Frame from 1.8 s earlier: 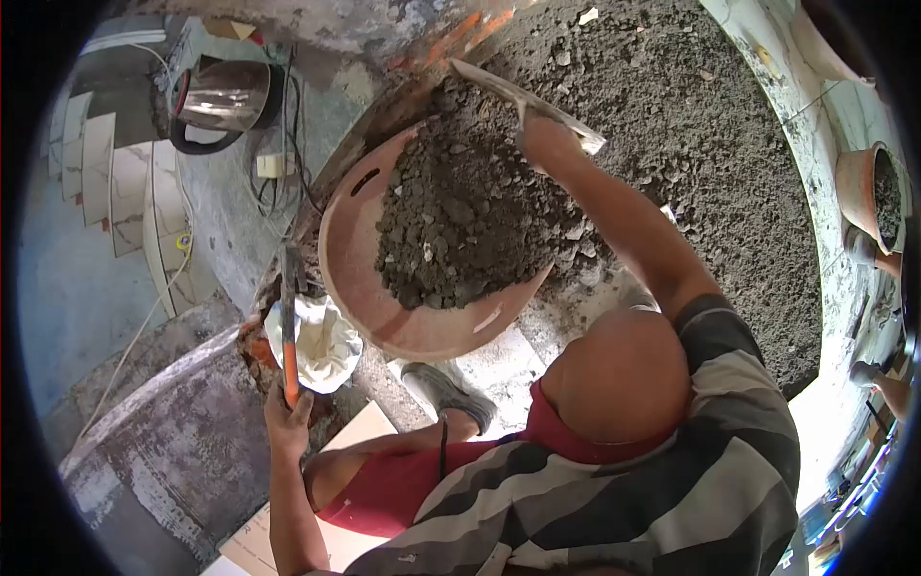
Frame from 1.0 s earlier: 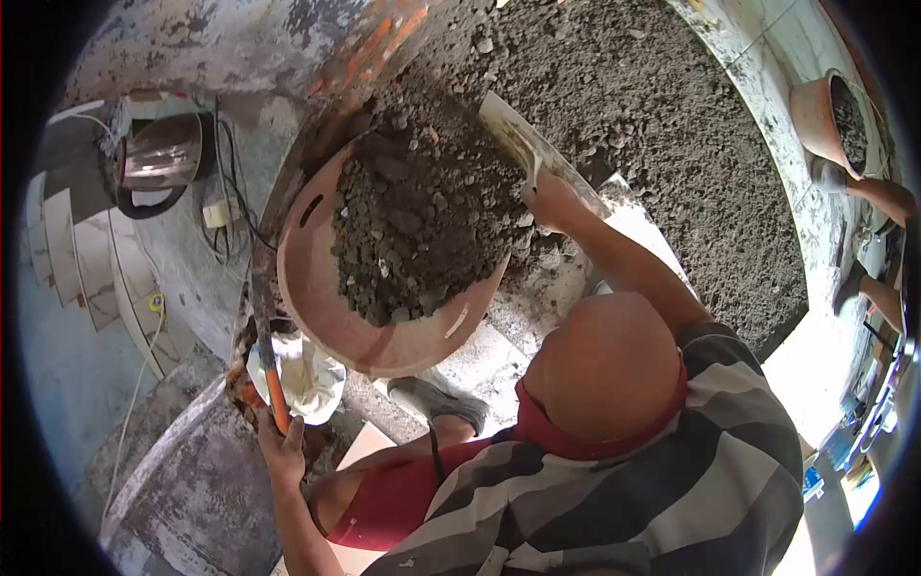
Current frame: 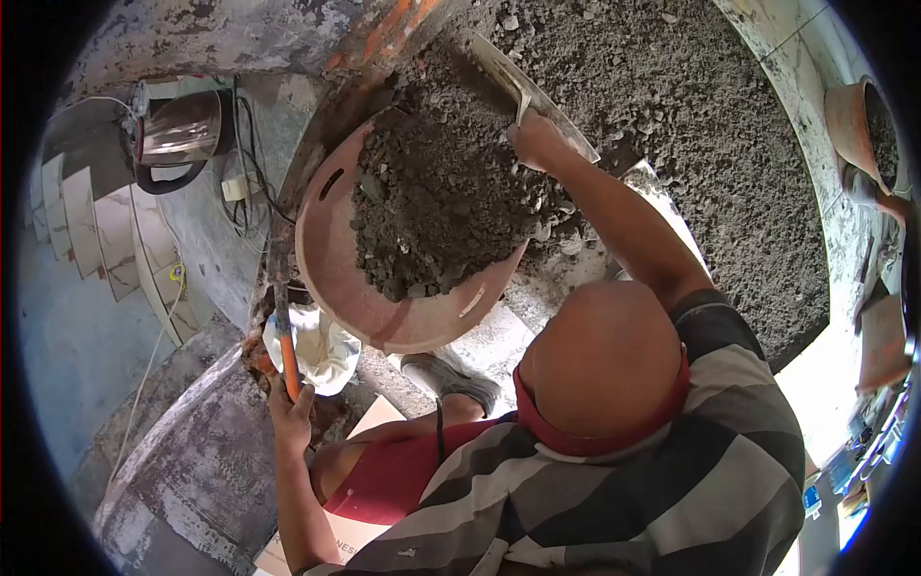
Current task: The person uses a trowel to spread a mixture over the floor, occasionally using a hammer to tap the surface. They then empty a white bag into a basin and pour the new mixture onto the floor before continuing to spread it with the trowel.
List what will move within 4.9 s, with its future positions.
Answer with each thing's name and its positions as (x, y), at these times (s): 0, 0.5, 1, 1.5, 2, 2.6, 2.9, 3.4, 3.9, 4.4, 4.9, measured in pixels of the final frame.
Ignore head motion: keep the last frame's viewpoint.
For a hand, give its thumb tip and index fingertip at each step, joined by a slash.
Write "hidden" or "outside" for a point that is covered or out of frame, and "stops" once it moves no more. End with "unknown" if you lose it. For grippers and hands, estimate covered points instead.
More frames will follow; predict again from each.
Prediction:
flat rectangular trowel: (530, 98) (425, 201) (602, 41) (591, 41) stops
orange-handled hammer: (285, 328) (282, 311) (465, 103) (513, 86) stops
pink plastic scoop basin: (407, 238) (407, 238) (407, 238) (407, 238) (406, 238) (393, 261) (396, 262) (390, 249) (456, 216) (364, 255) (389, 262)
white sack with blue stripes: (317, 350) (317, 350) (317, 350) (317, 350) (317, 350) (317, 350) (317, 350) (317, 350) (305, 354) (300, 335) (297, 334)
left hand: (309, 385)/(300, 376) (305, 360)/(298, 353) (468, 164)/(453, 160) (422, 126)/(415, 110) (346, 155)/(345, 136) (311, 225)/(302, 224) (314, 235)/(307, 230) (305, 228)/(304, 221) (289, 377)/(280, 372) (290, 368)/(289, 366) (282, 367)/(278, 361)
right hand: (513, 128)/(528, 123) (451, 231)/(464, 231) (606, 126)/(616, 115) (555, 280)/(562, 271) (487, 278)/(488, 288) (473, 296)/(484, 292) (481, 295)/(495, 289) (480, 202)/(489, 195) (506, 181)/(518, 175) (370, 344)/(355, 315) (443, 360)/(430, 341)

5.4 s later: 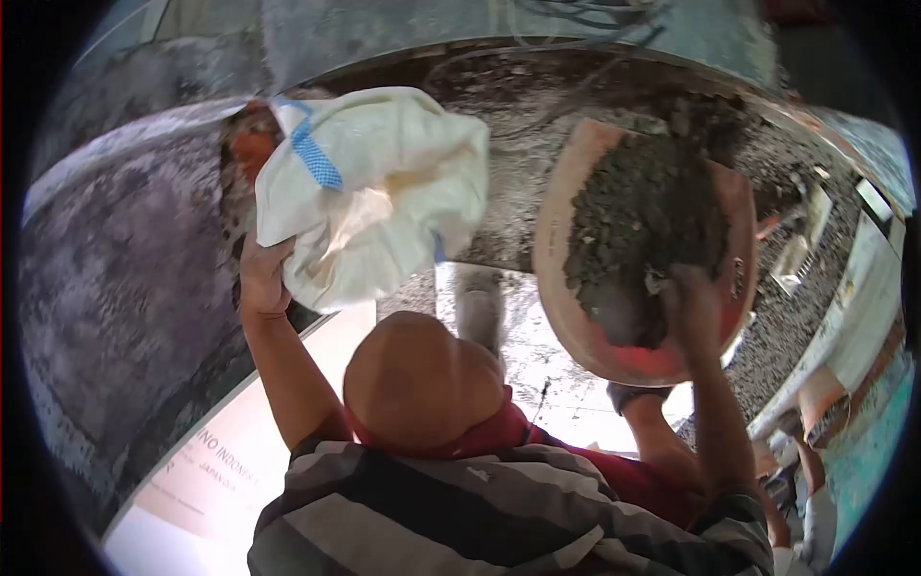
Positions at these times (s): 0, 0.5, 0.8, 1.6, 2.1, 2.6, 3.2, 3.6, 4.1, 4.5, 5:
pink plastic scoop basin: (645, 252) (645, 252) (645, 252) (649, 240) (648, 252) (650, 287) (580, 326) (552, 301) (545, 276) (538, 272) (531, 276)
white sack with blue stripes: (371, 194) (454, 207) (481, 195) (429, 192) (429, 192) (429, 192) (429, 192) (429, 192) (429, 192) (404, 176) (399, 175)
left hand: (289, 239)/(288, 197) (395, 239)/(311, 183) (450, 283)/(396, 231) (417, 298)/(398, 303) (562, 215)/(563, 224) (572, 296)/(573, 298) (518, 378)/(531, 381) (485, 342)/(506, 339) (445, 301)/(455, 294) (415, 252)/(403, 233) (408, 233)/(406, 227)
right hand: (658, 295)/(665, 278) (529, 159)/(531, 141) (571, 144)/(543, 142) (741, 226)/(751, 224) (737, 234)/(736, 243) (743, 265)/(740, 267) (616, 300)/(632, 285) (565, 251)/(584, 233) (568, 170)/(577, 162) (562, 148)/(560, 144) (523, 136)/(516, 124)

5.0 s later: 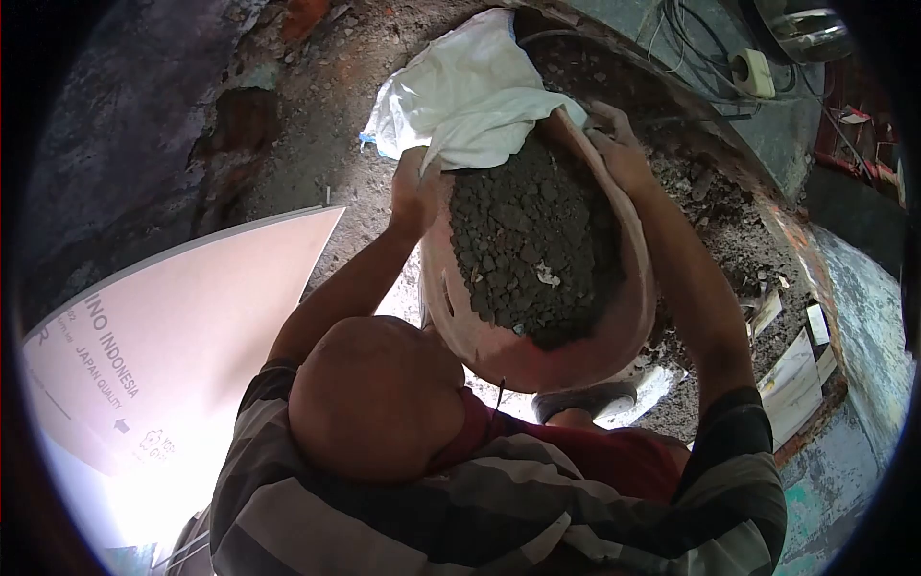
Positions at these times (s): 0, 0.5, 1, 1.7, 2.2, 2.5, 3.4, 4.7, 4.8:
pink plastic scoop basin: (537, 256) (533, 260) (535, 276) (545, 286) (549, 359) (540, 464) (528, 498) outside (592, 572)
white sack with blue stripes: (463, 98) (468, 107) (491, 141) (522, 148) (575, 189) (607, 302) (614, 347) (567, 329) (572, 333)
left hand: (436, 159)/(432, 153) (428, 190)/(423, 181) (450, 254)/(421, 219) (449, 248)/(437, 240) (478, 262)/(449, 256) (459, 354)/(439, 342) (484, 398)/(463, 382) (491, 339)/(478, 324) (497, 338)/(487, 323)
right hand: (594, 129)/(588, 117) (598, 127)/(590, 130) (617, 165)/(612, 167) (641, 218)/(648, 205) (671, 281)/(671, 272) (678, 404)/(677, 393) (655, 446)/(657, 434) outside outside

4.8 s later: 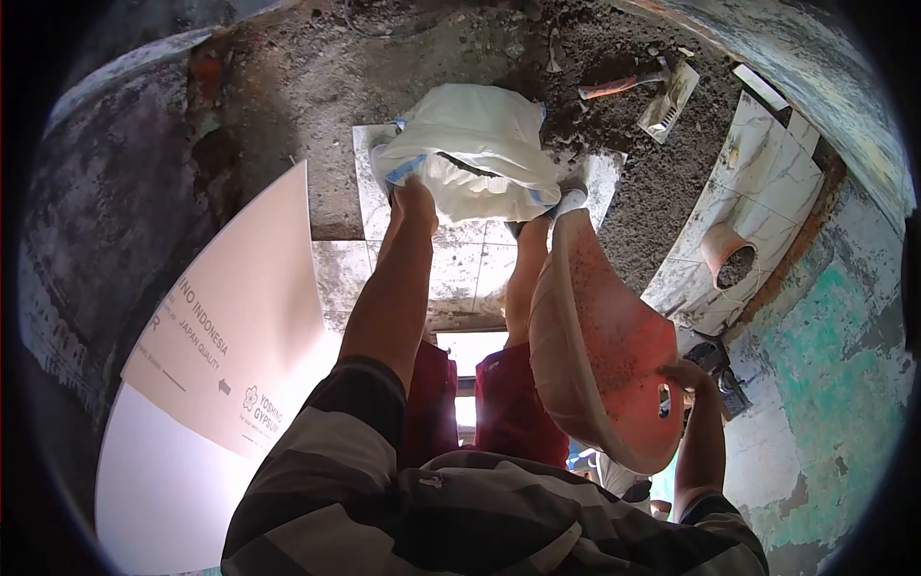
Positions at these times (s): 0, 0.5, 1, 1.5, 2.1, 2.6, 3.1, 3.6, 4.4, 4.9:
orange-handled hammer: (623, 85) (623, 85) (623, 85) (623, 85) (623, 85) (620, 85) (667, 134) (660, 210) (652, 198) (652, 198)
pink plastic scoop basin: (604, 350) (598, 357) (567, 295) (456, 176) (366, 125) (381, 113) (413, 82) (419, 72) (453, 77) (474, 59)
white sack with blue stripes: (468, 150) (408, 95) (247, 85) (241, 89) stops
left hand: (412, 174)/(410, 171) (320, 121)/(335, 106) (203, 135)/(207, 132) (344, 223)/(347, 219) (276, 182)/(270, 163) (290, 135)/(288, 124) (323, 100)/(325, 94) (331, 84)/(331, 73) (379, 73)/(374, 66) (415, 38)/(404, 29)
right hand: (658, 371)/(655, 371) (656, 381)/(654, 377) (649, 315)/(645, 306) (538, 231)/(537, 223) (543, 148)/(542, 150) (600, 79)/(621, 86) (650, 158)/(656, 155) (640, 211)/(645, 216) (589, 171)/(621, 158) (559, 110)/(590, 101)

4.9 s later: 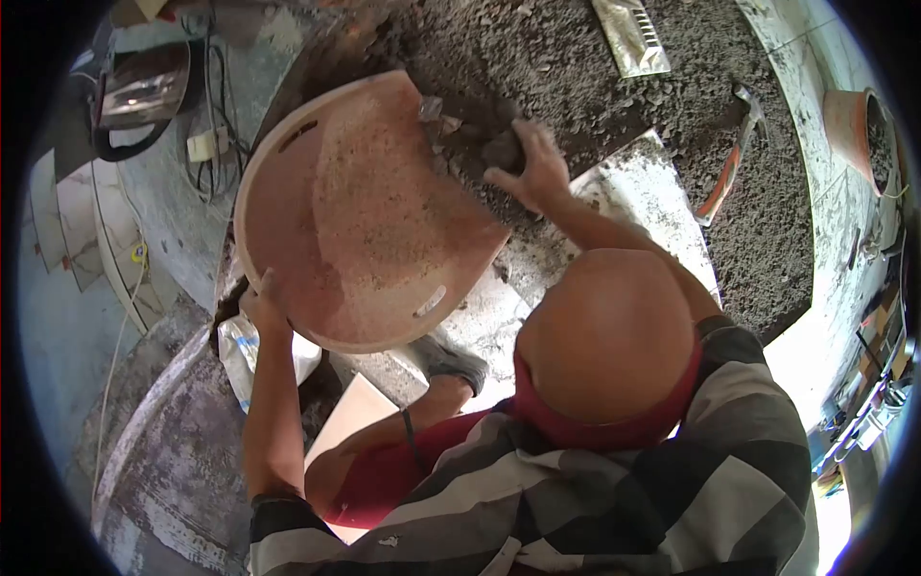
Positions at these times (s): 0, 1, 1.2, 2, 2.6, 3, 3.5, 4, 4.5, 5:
flat rectangular trowel: (629, 32) (629, 32) (616, 8) (510, 81) (496, 17) (470, 57) (425, 224) (450, 173) (441, 178) (659, 43)
pink plastic scoop basin: (364, 216) (382, 214) (385, 227) (388, 226) (388, 244) (377, 249) (369, 251) stops
left hand: (272, 275)/(272, 266) (290, 276)/(305, 272) (302, 296)/(317, 291) (313, 299)/(329, 296) (319, 323)/(329, 325) (326, 318)/(337, 323) (333, 326)/(333, 324) (334, 327)/(327, 330) (331, 329)/(323, 329) (322, 321)/(325, 325)
right hand: (492, 177)/(520, 122) (523, 151)/(537, 117) (613, 26)/(650, 23) (523, 120)/(520, 112) (517, 65)/(507, 47) (489, 96)/(485, 87) (468, 239)/(459, 228) (485, 197)/(480, 189) (484, 204)/(480, 193) (648, 72)/(654, 72)

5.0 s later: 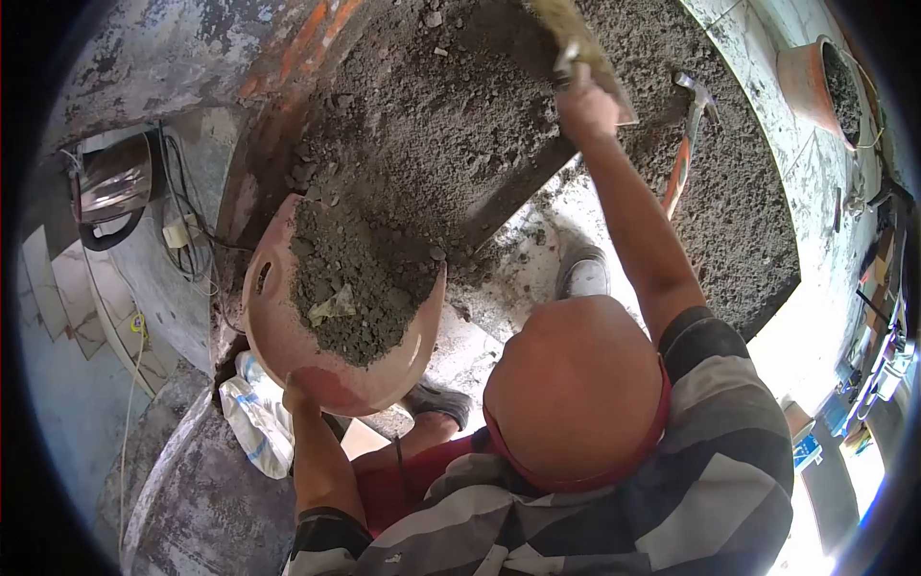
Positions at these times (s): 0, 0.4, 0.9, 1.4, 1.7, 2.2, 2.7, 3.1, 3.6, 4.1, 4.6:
flat rectangular trowel: (583, 50) (458, 104) (394, 225) (360, 241) (336, 209) (339, 149) (351, 301) (382, 186) (352, 250) (425, 115) (498, 35)
pink plastic scoop basin: (343, 307) (344, 305) (343, 304) (341, 303) (352, 307) (353, 309) (342, 317) (338, 307) (321, 311) stops
left hand: (308, 375)/(313, 378) (293, 368)/(302, 375) (290, 372)/(299, 381) (292, 376)/(299, 375) (308, 383)/(315, 381) (335, 397)/(336, 396) (331, 397)/(325, 395) (288, 380)/(293, 385) (266, 377)/(269, 382) (275, 373)/(274, 385) (253, 365)/(240, 362)
right hand: (571, 86)/(578, 83) (468, 143)/(470, 132) (430, 253)/(425, 240) (399, 274)/(395, 265) (389, 233)/(380, 223) (382, 172)/(369, 161) (403, 303)/(392, 298) (410, 223)/(407, 191) (387, 293)/(385, 272) (437, 176)/(441, 148) (499, 89)/(509, 72)

